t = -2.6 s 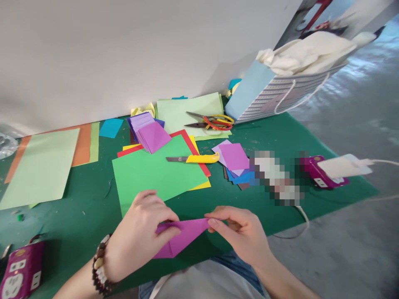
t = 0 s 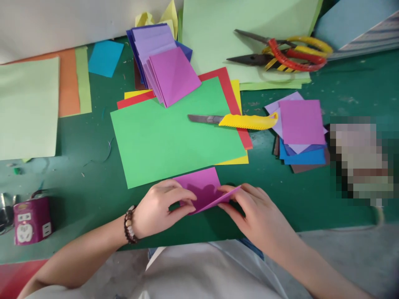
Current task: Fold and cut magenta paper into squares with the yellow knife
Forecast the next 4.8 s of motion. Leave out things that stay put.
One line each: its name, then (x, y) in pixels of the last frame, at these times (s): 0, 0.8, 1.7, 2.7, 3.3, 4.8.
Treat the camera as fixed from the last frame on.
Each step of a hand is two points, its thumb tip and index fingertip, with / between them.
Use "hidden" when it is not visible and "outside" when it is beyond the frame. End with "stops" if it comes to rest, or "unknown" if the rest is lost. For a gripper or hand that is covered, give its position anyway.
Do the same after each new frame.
left hand: (194, 204)/(196, 202) (196, 207)/(207, 202) (193, 210)/(204, 199) (190, 209)/(210, 191) (188, 206)/(209, 190) (190, 209)/(211, 193)
right hand: (224, 201)/(219, 196) (225, 196)/(218, 186) (221, 198)/(219, 174) (224, 200)/(215, 187) (225, 200)/(214, 187) (220, 203)/(212, 194)

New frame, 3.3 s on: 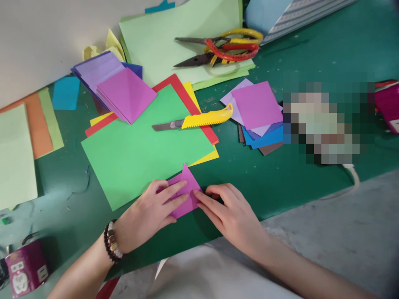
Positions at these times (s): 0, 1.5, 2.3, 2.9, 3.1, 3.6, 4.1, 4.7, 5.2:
left hand: (175, 217)/(190, 196) (177, 220)/(191, 199) (179, 220)/(192, 199) (174, 238)/(191, 200) (178, 244)/(191, 200) (180, 216)/(190, 199) stops
right hand: (205, 203)/(192, 192) (203, 206)/(193, 200) (190, 215)/(189, 219) (171, 228)/(175, 233) (188, 221)/(186, 223) (186, 219)/(187, 225) (199, 212)/(198, 220) (215, 203)/(212, 205) (213, 202)/(214, 211)

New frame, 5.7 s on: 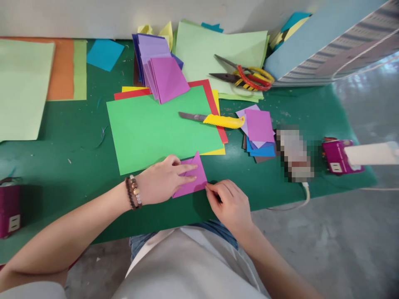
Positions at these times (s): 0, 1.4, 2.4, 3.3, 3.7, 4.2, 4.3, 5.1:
folded magenta paper: (191, 177) (191, 176) (211, 189) (226, 193) (167, 99) (128, 96) (141, 102) (161, 118)
yellow utility knife: (212, 120) (212, 120) (212, 120) (212, 120) (205, 117) (226, 113) (210, 131) (213, 129)
left hand: (179, 185)/(195, 181) (180, 194)/(195, 179) (201, 207)/(205, 203) (212, 224)/(213, 182) (176, 118)/(146, 97) (139, 103)/(129, 106) (150, 109)/(139, 111) (169, 115)/(161, 122)
right hand: (209, 188)/(208, 194) (210, 188)/(209, 196) (222, 192)/(222, 198) (240, 190)/(240, 194) (215, 116)/(216, 106) (227, 114)/(229, 103) (213, 127)/(213, 109) (214, 129)/(210, 109)

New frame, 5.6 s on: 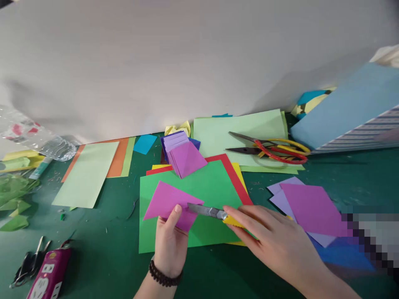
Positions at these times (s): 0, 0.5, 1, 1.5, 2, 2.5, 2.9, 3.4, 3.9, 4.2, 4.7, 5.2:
folded magenta paper: (173, 204) (176, 205) (187, 210) (187, 211) (184, 210) (187, 212) (185, 210) (188, 213) (182, 210) (183, 213) (178, 248) (235, 251)
yellow utility knife: (234, 219) (238, 213) (242, 213) (246, 212) (247, 212) (246, 215) (249, 212) (246, 214) (251, 212) (253, 215) (301, 240) (297, 216)
left hand: (179, 204)/(175, 200) (177, 201)/(176, 193) (191, 207)/(184, 199) (191, 206)/(184, 201) (188, 204)/(182, 200) (192, 207)/(184, 201) (188, 206)/(181, 199) (191, 207)/(183, 200) (187, 206)/(181, 198) (187, 210)/(181, 199) (127, 290)/(156, 239) (211, 266)/(198, 215)
right hand: (236, 220)/(225, 208) (239, 216)/(230, 206) (241, 213)/(234, 202) (245, 213)/(237, 202) (246, 213)/(238, 203) (245, 214)/(242, 204) (249, 212)/(249, 205) (246, 215)/(247, 208) (251, 213)/(252, 206) (249, 216)/(248, 205) (290, 241)/(251, 211) (294, 217)/(252, 193)

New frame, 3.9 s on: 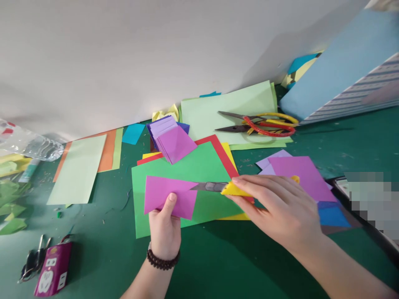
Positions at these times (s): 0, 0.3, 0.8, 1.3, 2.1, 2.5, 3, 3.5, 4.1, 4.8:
folded magenta paper: (170, 196) (171, 199) (158, 233) (202, 230) (162, 212) (169, 203) (170, 200) (175, 201) (173, 203) (177, 200)
yellow utility knife: (234, 189) (235, 192) (267, 207) (265, 186) (242, 194) (251, 178) (243, 167) (240, 170) (240, 171) (246, 171)
left hand: (174, 192)/(169, 185) (173, 195)/(168, 185) (104, 280)/(138, 228) (169, 250)/(171, 199) (161, 207)/(170, 191) (172, 196)/(178, 191) (170, 194)/(173, 192) (176, 194)/(176, 202) (173, 197)/(158, 220) (182, 206)/(182, 197)
right hand: (235, 190)/(235, 183) (233, 193)/(231, 183) (263, 212)/(226, 188) (266, 188)/(229, 170) (240, 196)/(203, 175) (249, 181)/(232, 165) (240, 172)/(228, 161) (234, 173)/(228, 161) (237, 171)/(228, 160) (242, 170)/(234, 162)

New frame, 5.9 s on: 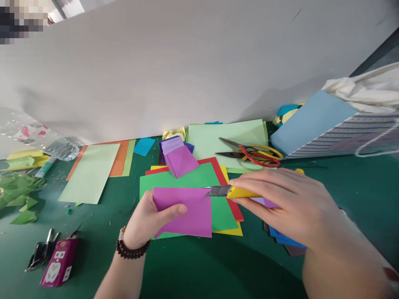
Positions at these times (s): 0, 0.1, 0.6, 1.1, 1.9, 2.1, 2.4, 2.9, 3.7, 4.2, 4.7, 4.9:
folded magenta paper: (183, 211) (182, 210) (186, 207) (186, 207) (185, 207) (181, 207) (185, 208) (186, 206) (188, 204) (191, 206) (187, 206) (187, 207)
yellow utility knife: (241, 192) (239, 191) (239, 193) (235, 188) (237, 187) (240, 188) (242, 190) (242, 190) (243, 189) (238, 187) (231, 185) (232, 184)
left hand: (187, 207)/(187, 199) (186, 202)/(187, 200) (190, 202)/(191, 204) (190, 201)/(188, 209) (186, 200)/(186, 208) (184, 200)/(183, 206) (186, 201)/(185, 207) (189, 200)/(191, 197) (194, 201)/(194, 200) (196, 199)/(198, 197) (190, 199)/(193, 197) (191, 200)/(192, 198)
right hand: (239, 192)/(234, 185) (239, 192)/(234, 185) (237, 193)/(232, 185) (233, 189)/(230, 181) (235, 187)/(233, 181) (236, 187)/(235, 181) (239, 191)/(236, 183) (240, 191)/(236, 184) (214, 196)/(241, 189) (224, 192)/(229, 182) (224, 188)/(225, 179) (225, 188)/(226, 177)

